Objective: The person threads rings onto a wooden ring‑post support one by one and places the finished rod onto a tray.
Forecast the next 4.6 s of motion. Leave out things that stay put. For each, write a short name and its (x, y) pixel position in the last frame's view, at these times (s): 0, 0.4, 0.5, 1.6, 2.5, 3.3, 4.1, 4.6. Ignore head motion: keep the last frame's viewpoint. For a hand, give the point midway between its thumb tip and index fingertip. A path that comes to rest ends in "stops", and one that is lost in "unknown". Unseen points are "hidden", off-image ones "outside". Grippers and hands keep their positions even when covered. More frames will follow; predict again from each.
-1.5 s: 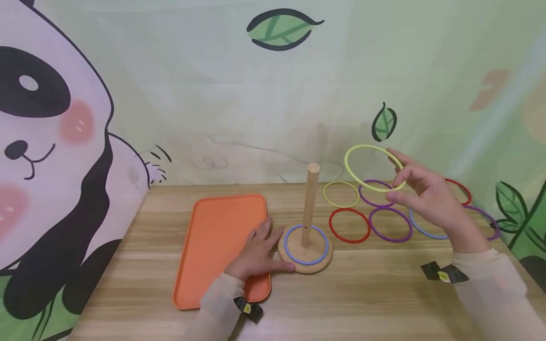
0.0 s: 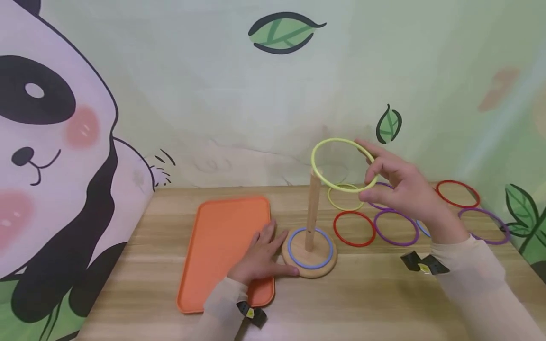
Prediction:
yellow-green plastic ring: (344, 165) (334, 171) (333, 175) (328, 203) (320, 217) (319, 221) (315, 230) (313, 235)
right hand: (355, 188) (346, 194) (345, 197) (337, 222) (326, 235) (324, 238) (319, 243) (317, 246)

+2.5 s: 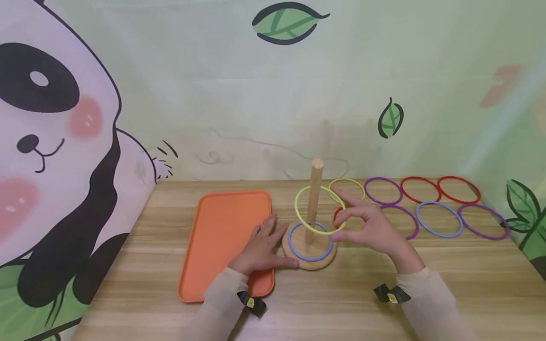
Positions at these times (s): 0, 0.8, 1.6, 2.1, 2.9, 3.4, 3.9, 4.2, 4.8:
yellow-green plastic ring: (321, 209) (320, 214) (316, 223) (314, 228) (314, 232) (312, 236) (311, 239) stops
right hand: (327, 228) (324, 230) (319, 235) (317, 238) (317, 242) (315, 245) (314, 248) (313, 246) (312, 240)

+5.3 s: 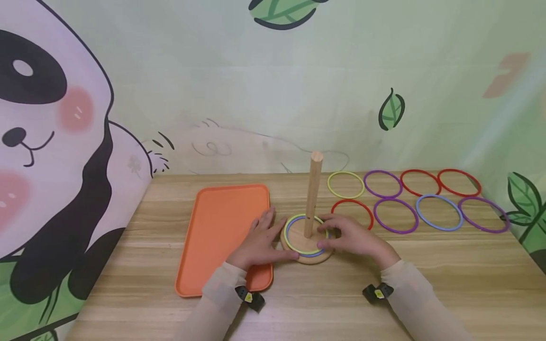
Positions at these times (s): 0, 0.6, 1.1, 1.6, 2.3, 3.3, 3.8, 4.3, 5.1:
right hand: (311, 232) (310, 230) (312, 227) (335, 214) (351, 224) (354, 230) (353, 230) (351, 225) (351, 220)

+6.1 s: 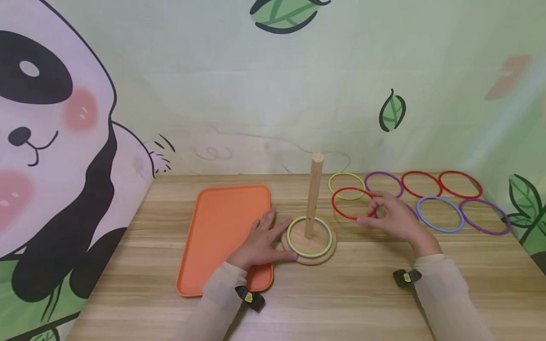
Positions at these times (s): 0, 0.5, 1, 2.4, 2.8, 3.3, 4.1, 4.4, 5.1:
red plastic ring: (354, 204) (355, 201) (355, 200) (358, 184) (358, 174) (360, 163) (360, 149) (360, 145) (354, 142)
right hand: (354, 215) (356, 213) (356, 212) (361, 198) (362, 189) (364, 180) (366, 169) (367, 166) (362, 164)

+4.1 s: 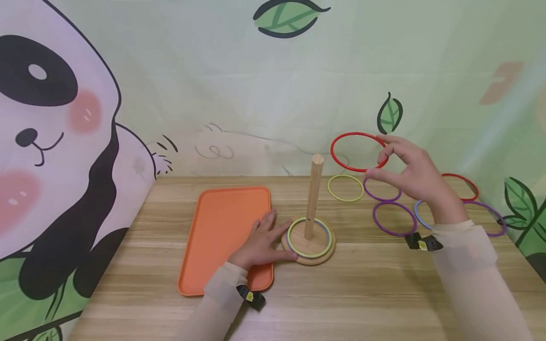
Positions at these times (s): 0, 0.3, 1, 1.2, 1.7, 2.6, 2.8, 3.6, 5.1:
red plastic ring: (359, 152) (359, 148) (353, 144) (348, 145) (345, 145) (337, 150) (335, 153) (329, 164) (323, 190)
right hand: (365, 171) (366, 169) (361, 166) (356, 167) (353, 167) (348, 173) (347, 176) (340, 186) (331, 208)

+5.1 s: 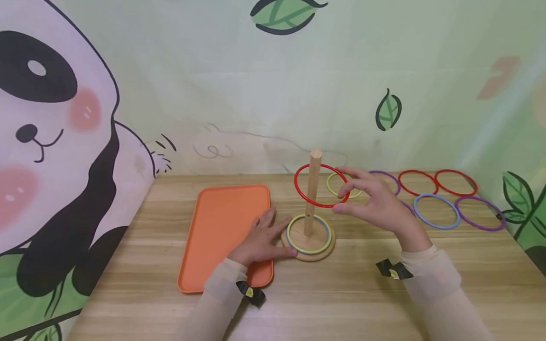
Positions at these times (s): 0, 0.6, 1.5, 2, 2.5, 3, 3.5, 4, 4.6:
red plastic ring: (322, 186) (320, 195) (319, 203) (316, 210) (316, 245) (319, 244) (315, 237) (310, 232) (310, 232)
right hand: (331, 203) (328, 211) (324, 218) (322, 222) (326, 228) (322, 228) (323, 223) (319, 219) (366, 209)

